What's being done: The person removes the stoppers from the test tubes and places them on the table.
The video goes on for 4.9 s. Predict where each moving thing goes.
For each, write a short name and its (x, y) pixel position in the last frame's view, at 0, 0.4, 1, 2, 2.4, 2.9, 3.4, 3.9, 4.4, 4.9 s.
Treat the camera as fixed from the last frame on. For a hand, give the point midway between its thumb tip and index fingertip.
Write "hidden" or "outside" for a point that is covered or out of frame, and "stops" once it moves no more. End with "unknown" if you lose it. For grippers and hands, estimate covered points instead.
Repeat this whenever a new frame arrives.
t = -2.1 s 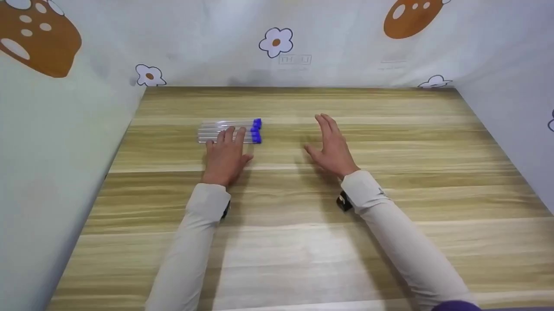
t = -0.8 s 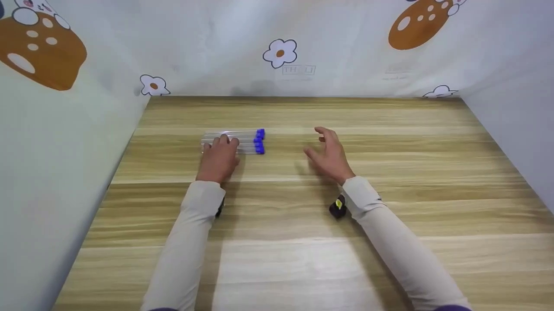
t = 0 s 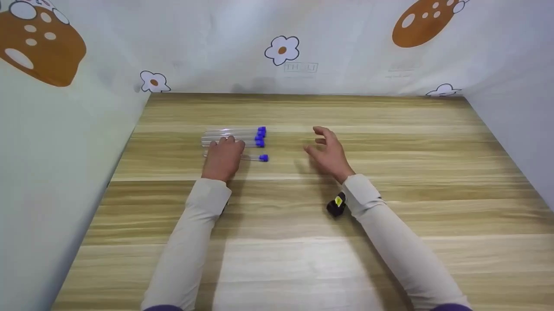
clear test tube: (233, 157) (238, 159) (245, 144) (258, 139) (260, 140) (263, 142) (262, 144) stops
blue stopper: (264, 158) (269, 157) (278, 140) (291, 139) (293, 139) (296, 141) (295, 144) (298, 144) stops
left hand: (234, 154) (238, 157) (243, 144) (255, 138) (260, 138) (262, 141) stops
right hand: (307, 140) (307, 141) (306, 140) (294, 139) (294, 137) (293, 141) (292, 144) (294, 144) stops

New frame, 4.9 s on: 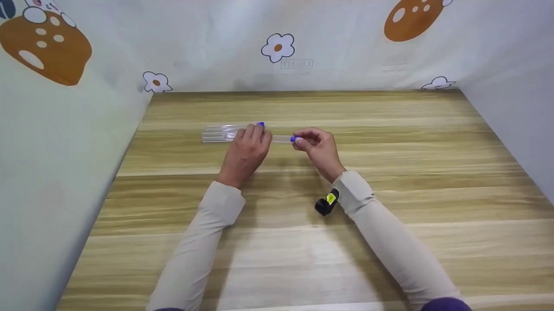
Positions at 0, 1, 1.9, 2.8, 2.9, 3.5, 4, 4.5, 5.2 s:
clear test tube: (261, 139) (261, 146) (260, 150) (261, 144) (260, 143) (254, 145) (251, 148) (245, 155) (243, 163)
blue stopper: (294, 139) (293, 142) (292, 144) (298, 138) (300, 138) (315, 135) (339, 136) (353, 142) (361, 157)
left hand: (259, 135) (261, 146) (261, 153) (260, 147) (259, 147) (251, 147) (250, 153) (245, 157) (241, 165)
right hand: (291, 140) (290, 144) (289, 147) (295, 139) (298, 139) (313, 136) (338, 136) (351, 143) (360, 155)

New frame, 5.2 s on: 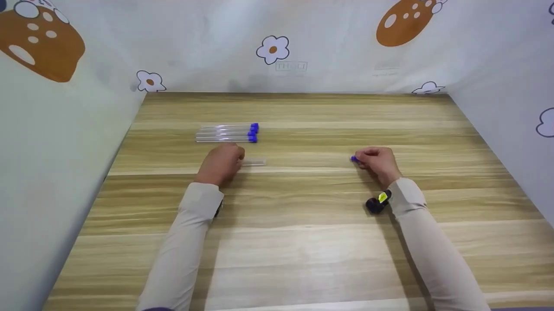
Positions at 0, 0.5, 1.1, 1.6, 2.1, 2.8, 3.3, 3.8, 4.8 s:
clear test tube: (223, 140) (223, 140) (223, 140) (223, 140) (223, 140) (223, 140) (224, 139) (224, 143) (235, 134)
blue stopper: (253, 139) (253, 139) (253, 139) (253, 139) (253, 139) (253, 139) (253, 139) (252, 143) (264, 132)
left hand: (235, 165) (235, 165) (238, 162) (235, 158) (229, 149) (222, 139) (220, 139) (217, 142) (228, 135)
right hand: (352, 157) (352, 158) (351, 151) (342, 143) (313, 137) (291, 131) (281, 132) (268, 132) (263, 133)

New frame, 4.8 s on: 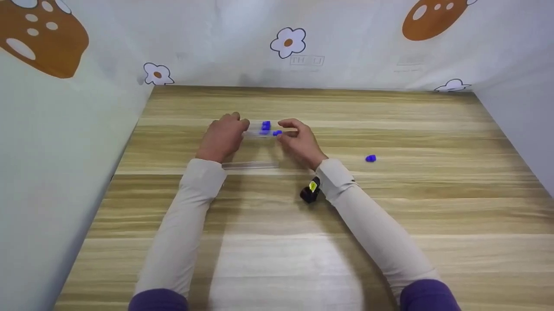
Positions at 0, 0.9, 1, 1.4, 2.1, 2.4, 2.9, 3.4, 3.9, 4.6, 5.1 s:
clear test tube: (247, 135) (260, 133) (262, 132) (268, 134) (275, 139) (276, 141) (278, 142) (280, 138) (280, 135) (277, 134) (274, 134)
blue stopper: (277, 133) (291, 132) (293, 132) (299, 134) (307, 139) (308, 139) (311, 139) (313, 137) (313, 135) (310, 133) (307, 134)
left hand: (240, 134) (251, 132) (253, 132) (261, 134) (266, 142) (266, 143) (269, 146) (268, 139) (268, 132) (274, 131) (273, 132)
right hand: (275, 133) (287, 132) (289, 132) (295, 133) (303, 139) (305, 139) (307, 142) (309, 138) (310, 136) (307, 133) (304, 134)

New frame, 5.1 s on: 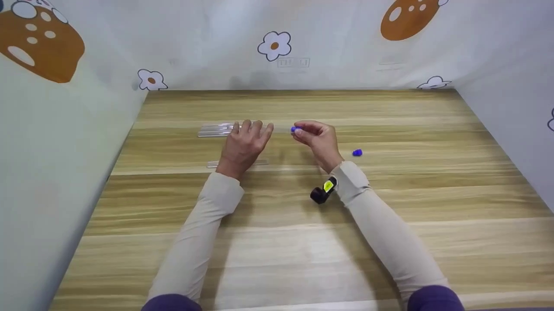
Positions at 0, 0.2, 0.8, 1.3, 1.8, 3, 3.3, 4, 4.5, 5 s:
clear test tube: (262, 130) (263, 131) (263, 130) (260, 131) (251, 133) (244, 138) (243, 140) (240, 146) stops
blue stopper: (294, 130) (294, 131) (296, 131) (309, 127) (323, 125) (357, 129) (356, 136) (355, 143) stops
left hand: (261, 129) (261, 129) (261, 130) (254, 130) (247, 132) (235, 140) (235, 141) (235, 146) stops
right hand: (291, 130) (292, 132) (293, 132) (304, 128) (319, 124) (353, 130) (352, 137) (350, 143) stops

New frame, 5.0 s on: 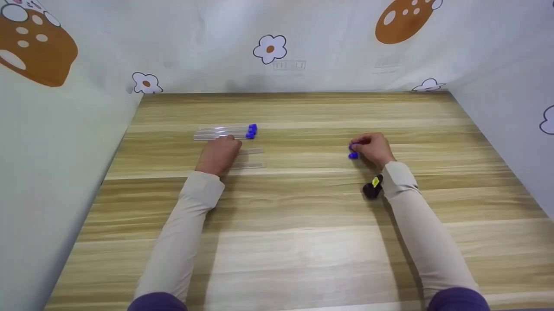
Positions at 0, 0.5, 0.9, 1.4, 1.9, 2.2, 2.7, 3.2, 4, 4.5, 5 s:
left hand: (231, 152) (226, 151) (225, 143) (223, 133) (227, 137) (225, 136) (226, 138) (224, 138) stops
right hand: (349, 147) (350, 142) (348, 129) (335, 118) (322, 121) (323, 121) (310, 125) (301, 126) (296, 124) stops

